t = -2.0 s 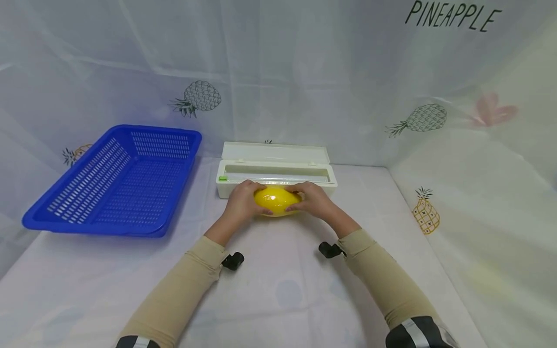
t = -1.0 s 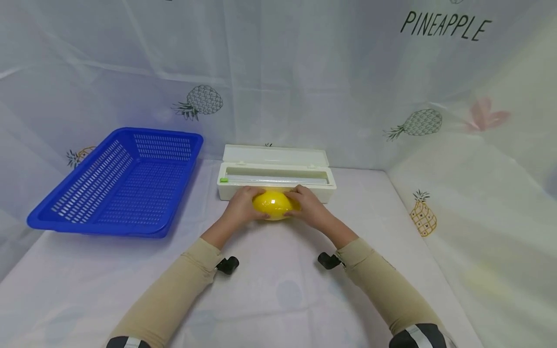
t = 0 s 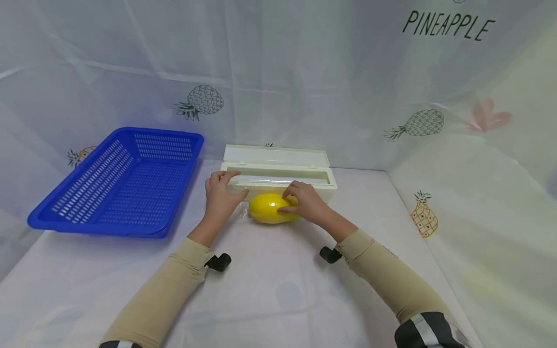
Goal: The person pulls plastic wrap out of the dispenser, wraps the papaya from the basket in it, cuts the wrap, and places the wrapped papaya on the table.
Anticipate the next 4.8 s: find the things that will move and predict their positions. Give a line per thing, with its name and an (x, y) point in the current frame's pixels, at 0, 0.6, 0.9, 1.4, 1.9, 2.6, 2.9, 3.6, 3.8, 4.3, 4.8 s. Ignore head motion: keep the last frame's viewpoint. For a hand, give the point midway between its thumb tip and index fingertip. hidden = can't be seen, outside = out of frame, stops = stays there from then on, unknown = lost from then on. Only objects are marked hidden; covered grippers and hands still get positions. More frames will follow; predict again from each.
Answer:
green slide cutter: (224, 180) (224, 180) (224, 180) (224, 180) (225, 180) (228, 180) (231, 180) (253, 180) (263, 181) (283, 182) (302, 183)
left hand: (244, 183) (230, 179) stops
right hand: (282, 207) (278, 204) (261, 188) (231, 180) (226, 183) (226, 182) (230, 183) (252, 184) (262, 185) (282, 186) (302, 187)

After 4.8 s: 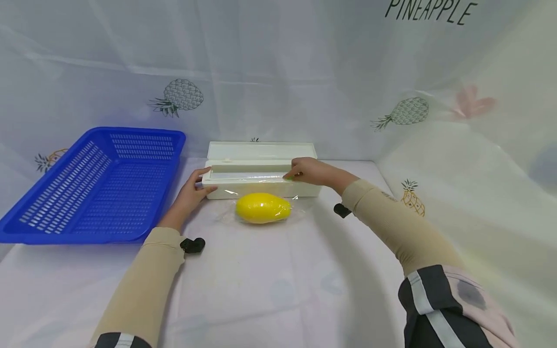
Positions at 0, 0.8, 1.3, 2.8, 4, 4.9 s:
green slide cutter: (290, 178) (310, 177) (315, 178) (320, 177) stops
left hand: (211, 177) (210, 177) (210, 177) (211, 177) (235, 178) (237, 185)
right hand: (290, 182) (311, 181) (317, 181) (275, 181) stops

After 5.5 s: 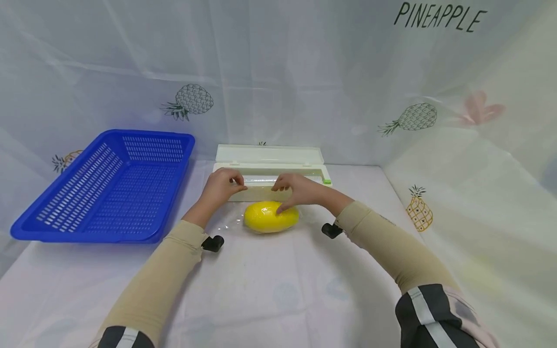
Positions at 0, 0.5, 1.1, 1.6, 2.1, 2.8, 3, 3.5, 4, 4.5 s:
clear plastic wrap sheet: (268, 213) (268, 210) (268, 211) (270, 212) (270, 211) (267, 211) (267, 211) (267, 210) (266, 214) (263, 223)
left hand: (244, 188) (241, 193) (252, 200) (260, 217) (258, 213) (256, 207) (258, 211) (259, 213) (262, 221) (263, 214)
right hand: (274, 203) (274, 203) (274, 201) (273, 201) (273, 204) (272, 209) (273, 210) (269, 206) (270, 216) (275, 223)

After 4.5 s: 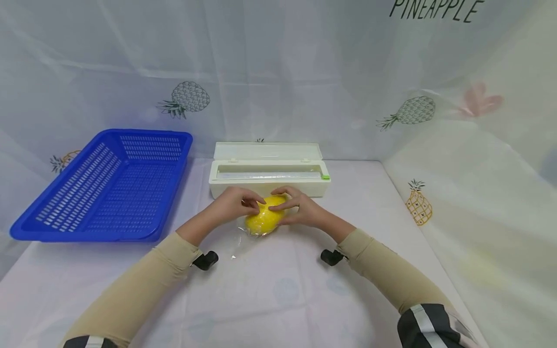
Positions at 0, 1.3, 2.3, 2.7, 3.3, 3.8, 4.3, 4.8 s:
clear plastic wrap sheet: (262, 219) (263, 230) stops
right hand: (274, 219) (272, 221) (281, 226) (280, 247) (284, 257) (285, 253) (278, 261) (271, 276)

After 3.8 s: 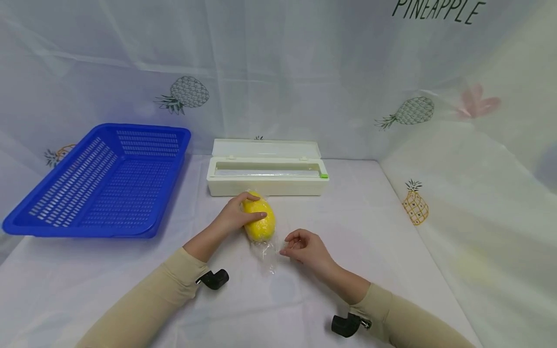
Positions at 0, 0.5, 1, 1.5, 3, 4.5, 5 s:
yellow papaya: (259, 217) (259, 218) (259, 218) (259, 218) (263, 214) (268, 218) (271, 220)
clear plastic wrap sheet: (261, 229) (260, 229) (260, 229) (261, 229) (267, 220) (269, 220) (272, 222)
left hand: (262, 208) (262, 208) (262, 206) (263, 206) (271, 234) (272, 215) (274, 216)
right hand: (283, 251) (276, 259) (269, 274) (273, 266) (281, 233) (281, 215) (281, 216)

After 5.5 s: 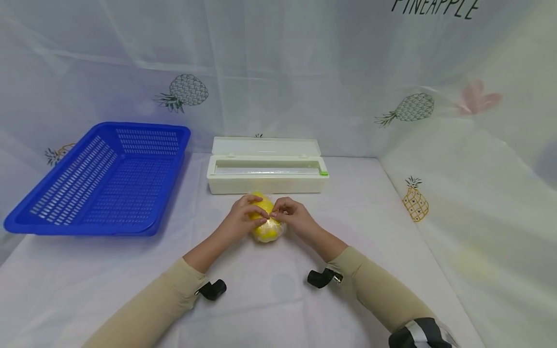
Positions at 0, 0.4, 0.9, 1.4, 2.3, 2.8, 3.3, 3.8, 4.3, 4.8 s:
clear plastic wrap sheet: (267, 219) (262, 217) stops
left hand: (267, 222) (260, 219) (253, 217) (258, 222) (257, 217) (260, 216) (261, 218) (259, 217) (252, 218) (246, 217)
right hand: (273, 215) (269, 217) (264, 220) (262, 220) (262, 236) (267, 231) (266, 222) (265, 218) (261, 218) (275, 205)

